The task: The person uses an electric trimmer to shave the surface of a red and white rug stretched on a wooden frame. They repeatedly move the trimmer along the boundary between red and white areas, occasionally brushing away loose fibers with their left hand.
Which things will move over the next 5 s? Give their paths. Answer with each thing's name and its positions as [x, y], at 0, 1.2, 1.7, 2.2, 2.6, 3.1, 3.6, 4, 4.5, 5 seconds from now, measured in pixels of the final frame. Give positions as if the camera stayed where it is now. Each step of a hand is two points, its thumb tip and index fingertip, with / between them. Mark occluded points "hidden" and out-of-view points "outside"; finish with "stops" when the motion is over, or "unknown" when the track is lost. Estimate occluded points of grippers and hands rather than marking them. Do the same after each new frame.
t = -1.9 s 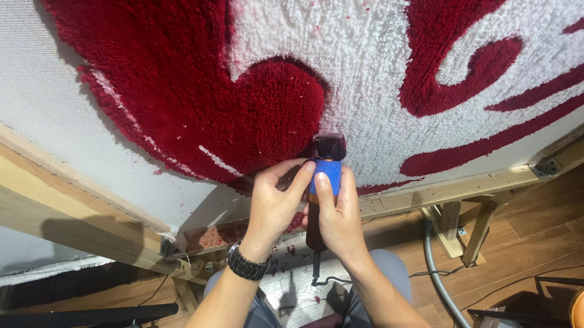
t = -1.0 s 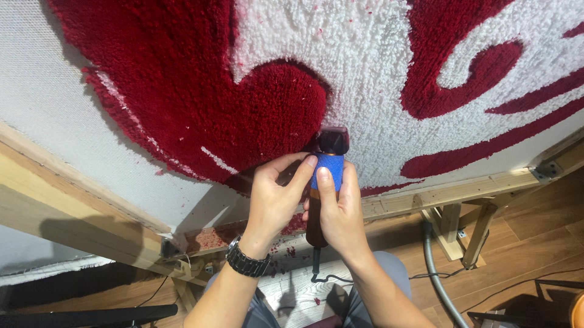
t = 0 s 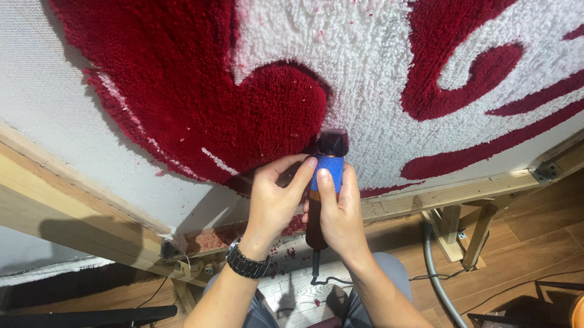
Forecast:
electric trimmer with blue grip: [328, 178] [329, 174] [328, 180] [331, 178] [329, 178] [338, 188] [350, 189] [337, 193] [324, 198] [322, 198]
left hand: [314, 161]/[315, 160] [316, 160]/[317, 157] [314, 164]/[315, 162] [318, 164]/[318, 162] [316, 164]/[317, 163] [310, 157]/[298, 137] [328, 164]/[317, 165] [312, 155]/[313, 154] [318, 182]/[320, 183] [313, 180]/[309, 177]
right hand: [325, 172]/[318, 168] [327, 169]/[319, 166] [325, 174]/[318, 172] [328, 173]/[321, 170] [326, 172]/[319, 169] [332, 185]/[333, 178] [346, 185]/[344, 179] [336, 188]/[328, 183] [317, 195]/[316, 191] [316, 194]/[315, 189]

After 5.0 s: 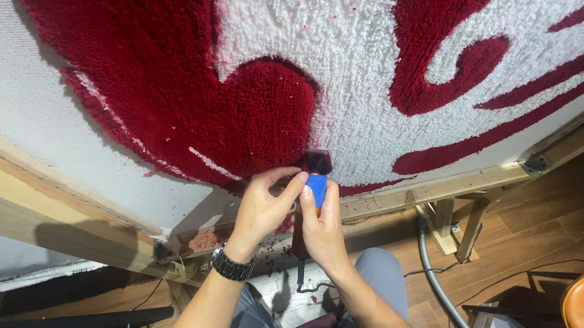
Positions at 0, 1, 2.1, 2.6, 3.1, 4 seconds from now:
left hand: [304, 175]/[300, 172] [305, 173]/[300, 166] [305, 171]/[299, 166] [305, 169]/[299, 164] [306, 170]/[300, 165] [306, 165]/[300, 160]
right hand: [307, 190]/[307, 184] [302, 192]/[313, 178] [301, 192]/[310, 178] [300, 188]/[310, 175] stops

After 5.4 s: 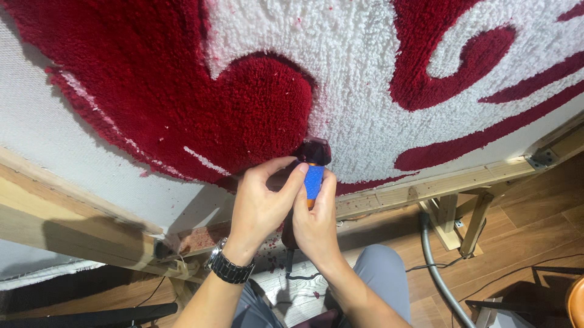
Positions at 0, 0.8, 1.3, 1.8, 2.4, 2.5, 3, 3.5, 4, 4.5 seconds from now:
electric trimmer with blue grip: [311, 186] [312, 185] [313, 183] [313, 186] [313, 181] [313, 179] [315, 176] [316, 174] stops
left hand: [305, 166]/[298, 158] [304, 165]/[299, 158] [305, 164]/[299, 155] [306, 168]/[300, 159] [306, 160]/[299, 151] [306, 159]/[300, 151] [307, 155]/[301, 147] [309, 153]/[301, 143] stops
right hand: [301, 183]/[309, 170] [300, 183]/[308, 170] [303, 180]/[310, 165] [304, 184]/[310, 171] [303, 177]/[311, 163] [304, 176]/[311, 162] [305, 173]/[313, 159] [305, 169]/[313, 155] stops

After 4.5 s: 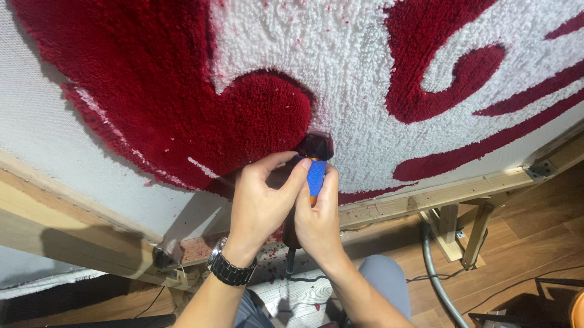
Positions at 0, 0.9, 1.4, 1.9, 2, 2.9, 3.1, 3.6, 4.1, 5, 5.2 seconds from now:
electric trimmer with blue grip: [314, 182] [314, 178] [314, 177] [316, 181] [317, 184] [335, 190] [340, 190] [342, 191] [337, 186] [312, 184] [310, 181]
left hand: [306, 162]/[300, 152] [308, 159]/[302, 149] [309, 158]/[300, 149] [314, 165]/[303, 153] [313, 169]/[308, 163] [310, 136]/[307, 121] [307, 137]/[307, 132] [295, 152]/[303, 142] [308, 161]/[307, 145] [305, 168]/[314, 167] [302, 165]/[313, 169]
right hand: [304, 178]/[310, 165] [305, 175]/[308, 165] [304, 173]/[307, 163] [308, 177]/[310, 171] [309, 181]/[310, 175] [328, 186]/[331, 190] [335, 185]/[337, 188] [338, 184]/[339, 189] [332, 181]/[333, 183] [311, 184]/[301, 173] [308, 182]/[302, 167]

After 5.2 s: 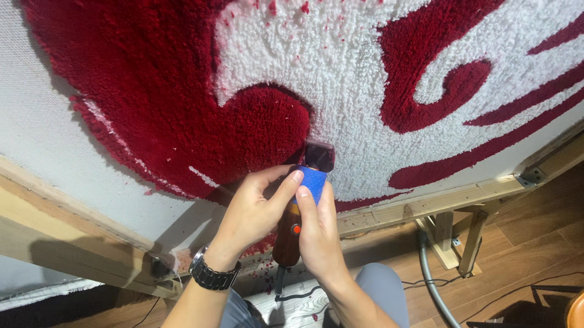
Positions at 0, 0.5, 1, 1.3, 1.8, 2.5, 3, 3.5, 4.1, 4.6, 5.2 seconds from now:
electric trimmer with blue grip: [308, 190] [306, 186] [307, 182] [309, 178] [309, 174] [310, 178] [311, 173] [312, 169] [316, 175] [317, 171] [317, 168]
left hand: [300, 174]/[311, 178] [294, 171]/[300, 184] [297, 166]/[303, 172] [297, 163]/[303, 165] [297, 159]/[305, 169] [298, 163]/[305, 175] [300, 158]/[301, 175] [300, 155]/[302, 174] [304, 161]/[311, 171] [303, 158]/[304, 178] [303, 154]/[303, 176]
right hand: [306, 190]/[300, 176] [301, 187]/[298, 182] [305, 183]/[297, 173] [305, 179]/[299, 172] [305, 175]/[300, 169] [306, 178]/[302, 173] [305, 175]/[303, 172] [306, 172]/[306, 168] [308, 176]/[307, 175] [307, 171]/[307, 173] [308, 169]/[311, 172]

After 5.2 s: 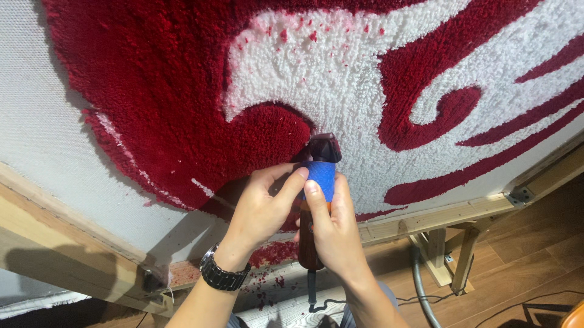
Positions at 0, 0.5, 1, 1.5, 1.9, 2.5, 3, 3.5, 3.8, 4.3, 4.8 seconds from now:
electric trimmer with blue grip: [318, 185] [322, 181] [326, 180] [326, 190] [324, 184] [327, 182] [324, 211] [323, 211] [331, 204] [335, 196] [337, 191]
left hand: [306, 171]/[305, 192] [309, 169]/[312, 185] [310, 168]/[318, 177] [308, 175]/[315, 177] [308, 174]/[315, 172] [310, 174]/[314, 184] [325, 207]/[330, 206] [325, 207]/[317, 192] [327, 205]/[324, 190] [330, 199]/[324, 183] [330, 196]/[322, 179]
right hand: [310, 186]/[311, 188] [312, 183]/[315, 185] [317, 183]/[321, 187] [315, 192]/[315, 184] [314, 185]/[317, 188] [318, 185]/[319, 178] [337, 206]/[315, 202] [318, 229]/[324, 197] [326, 221]/[326, 193] [332, 213]/[331, 185] [334, 208]/[332, 186]

